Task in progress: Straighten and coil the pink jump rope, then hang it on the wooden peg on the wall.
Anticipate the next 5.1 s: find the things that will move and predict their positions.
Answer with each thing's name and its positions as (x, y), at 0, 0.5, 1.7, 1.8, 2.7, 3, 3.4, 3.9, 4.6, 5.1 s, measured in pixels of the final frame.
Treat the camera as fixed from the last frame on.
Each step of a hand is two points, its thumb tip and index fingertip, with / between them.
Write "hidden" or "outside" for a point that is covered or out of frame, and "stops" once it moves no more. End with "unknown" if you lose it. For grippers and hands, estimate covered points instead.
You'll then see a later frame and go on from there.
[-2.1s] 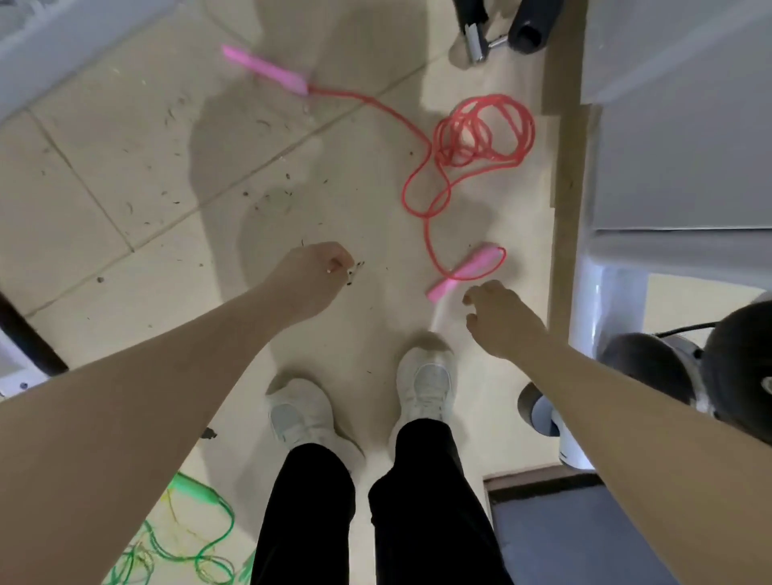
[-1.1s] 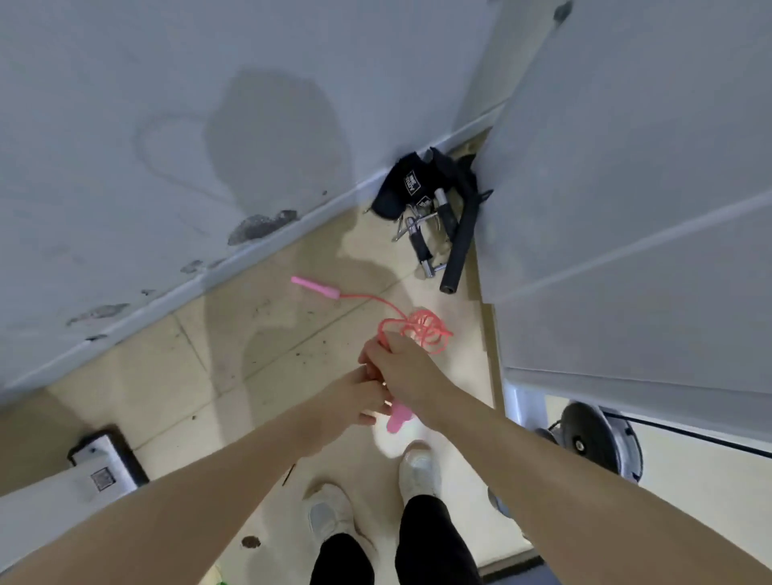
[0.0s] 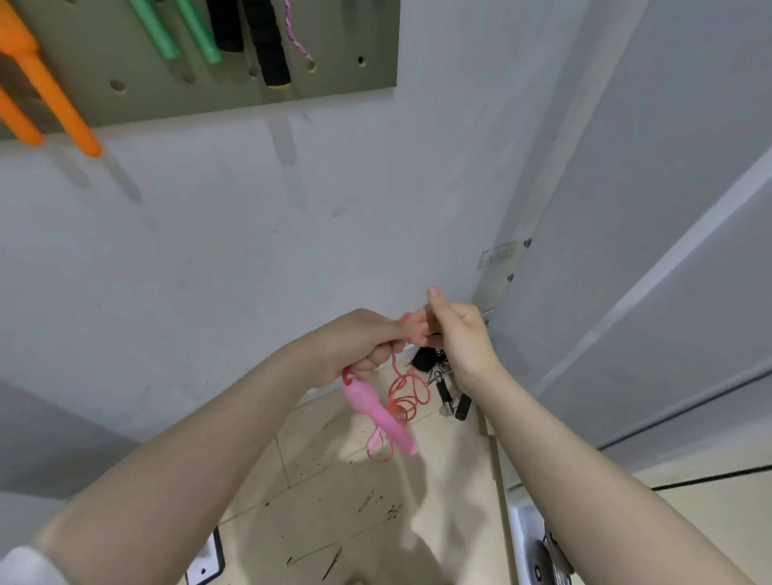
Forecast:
pink jump rope: (392, 398) (446, 468) (478, 416) (459, 402) (369, 464) (388, 494) outside outside outside outside
left hand: (419, 322)/(398, 345) (362, 268)/(381, 246) (504, 381)/(506, 408) (457, 365)/(473, 402) outside (201, 528)/(207, 555) (302, 575)/(325, 578) outside outside/(145, 458) outside
right hand: (427, 288)/(409, 323) (446, 447)/(445, 458) (506, 312)/(476, 338) (493, 374)/(480, 397) (553, 363)/(525, 339) (488, 394)/(496, 432) (309, 515)/(291, 517) (333, 477)/(360, 495) outside (261, 480)/(297, 506)

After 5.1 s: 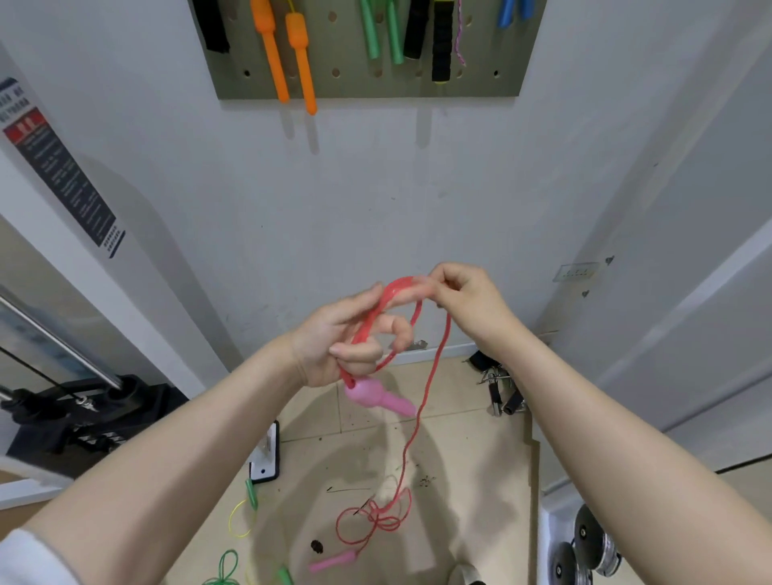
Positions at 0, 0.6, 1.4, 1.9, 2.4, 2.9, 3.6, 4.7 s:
pink jump rope: (410, 404) (417, 458) (450, 405) (380, 335) (409, 351) (395, 353) (428, 357) (405, 371)
left hand: (387, 282)/(440, 300) (364, 294)/(373, 311) (408, 272)/(436, 316) (359, 210)/(397, 215) (429, 281)/(462, 388) (352, 299)/(346, 261) (382, 332)/(368, 347) (419, 326)/(415, 344)
right hand: (409, 277)/(426, 297) (374, 379)/(363, 379) (397, 332)/(415, 336) (402, 358)/(413, 389) (422, 313)/(447, 318) (421, 385)/(414, 385) (485, 351)/(491, 377) (457, 376)/(452, 342)

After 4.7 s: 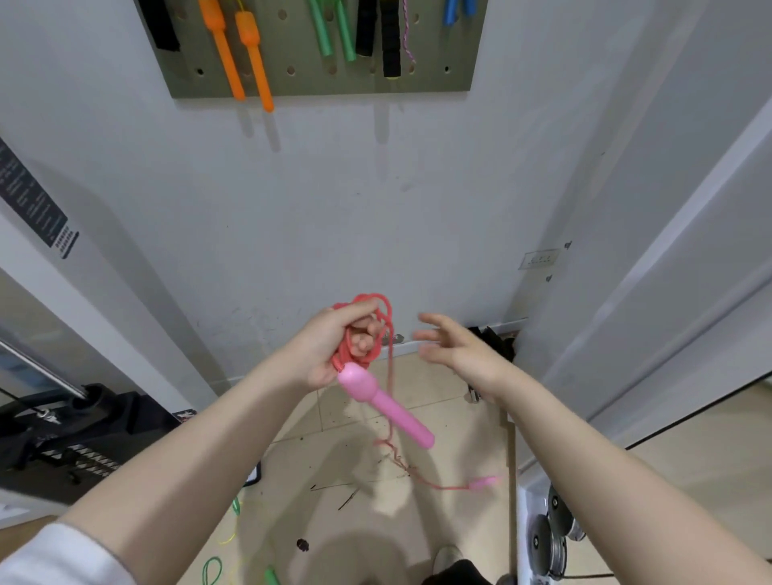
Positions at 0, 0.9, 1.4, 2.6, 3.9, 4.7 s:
pink jump rope: (364, 350) (309, 356) (348, 340) (319, 357) (322, 366) (286, 349)
left hand: (376, 306)/(372, 323) (324, 306)/(328, 301) (335, 269)/(395, 268) (310, 299)/(307, 292) (338, 328)/(344, 352) (280, 291)/(295, 301)
right hand: (417, 353)/(411, 322) (338, 390)/(358, 389) (373, 333)/(388, 362) (387, 405)/(378, 407) (323, 360)/(340, 383) (397, 372)/(389, 385)

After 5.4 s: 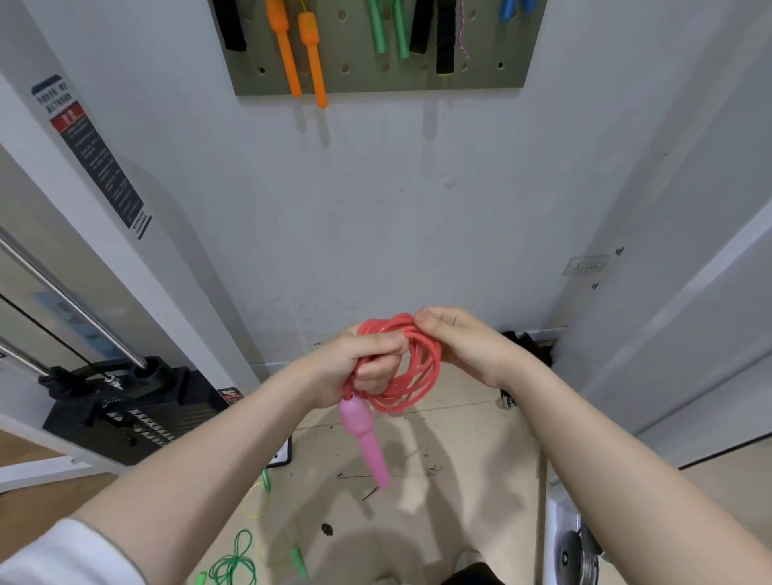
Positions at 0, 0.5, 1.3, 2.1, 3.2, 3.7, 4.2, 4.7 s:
pink jump rope: (396, 368) (355, 339) (375, 312) (410, 223) outside outside outside outside
left hand: (411, 338)/(393, 355) (380, 306)/(392, 316) (403, 226)/(412, 318) (415, 238)/(413, 220) outside outside outside outside
right hand: (407, 315)/(409, 340) (386, 392)/(379, 384) (383, 319)/(360, 289) (418, 194)/(410, 189) outside outside outside outside

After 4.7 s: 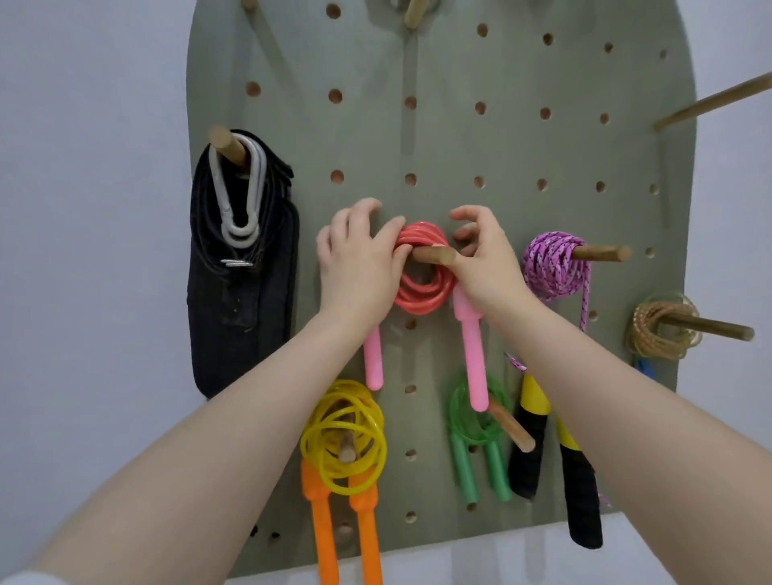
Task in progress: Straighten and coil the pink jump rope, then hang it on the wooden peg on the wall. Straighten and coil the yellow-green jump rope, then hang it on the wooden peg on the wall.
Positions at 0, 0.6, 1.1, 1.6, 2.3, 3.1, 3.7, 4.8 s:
pink jump rope: (421, 273) (426, 278) (470, 315) hidden hidden hidden hidden hidden
left hand: (400, 240)/(394, 214) (419, 291)/(394, 211) outside/(425, 547) unknown
right hand: (417, 252)/(442, 219) (432, 290)/(463, 226) outside unknown

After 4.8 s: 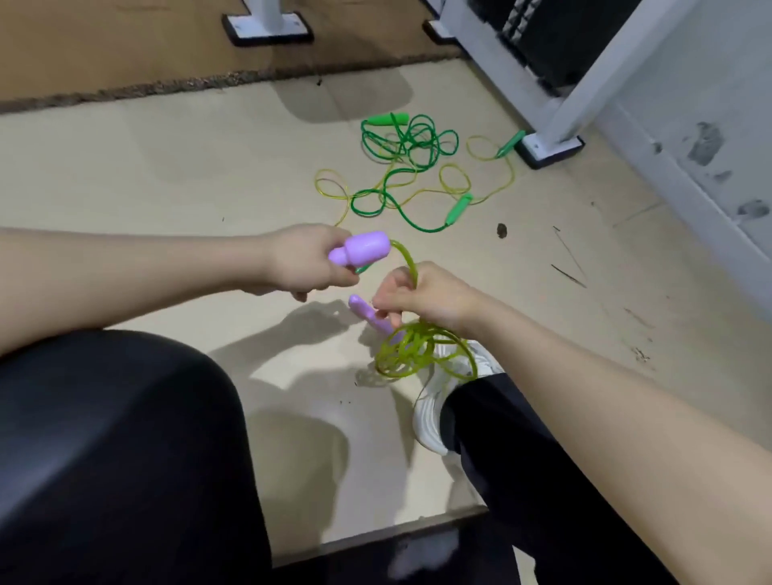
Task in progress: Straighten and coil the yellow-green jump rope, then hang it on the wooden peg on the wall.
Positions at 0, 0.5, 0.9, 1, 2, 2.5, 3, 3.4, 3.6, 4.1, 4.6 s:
yellow-green jump rope with purple handles: (413, 340) (324, 305) (350, 303) (345, 308) (354, 287) (372, 271) (372, 277) (355, 319) (354, 324) (306, 282) (303, 272)
left hand: (355, 276)/(352, 272) (326, 225)/(326, 204) (389, 283)/(379, 261) (373, 307)/(374, 291) (331, 273)/(342, 259) (372, 290)/(407, 259) (369, 305)/(353, 245) (357, 330)/(340, 300) (345, 326)/(348, 303) (308, 282)/(297, 276) (301, 268)/(301, 276)
right hand: (369, 302)/(373, 313) (338, 230)/(345, 274) (365, 254)/(351, 262) (369, 254)/(352, 258) (397, 274)/(417, 276) (373, 282)/(370, 259) (390, 259)/(391, 274) (379, 300)/(355, 291) (386, 315)/(363, 284) (362, 270)/(378, 287) (396, 253)/(398, 261)

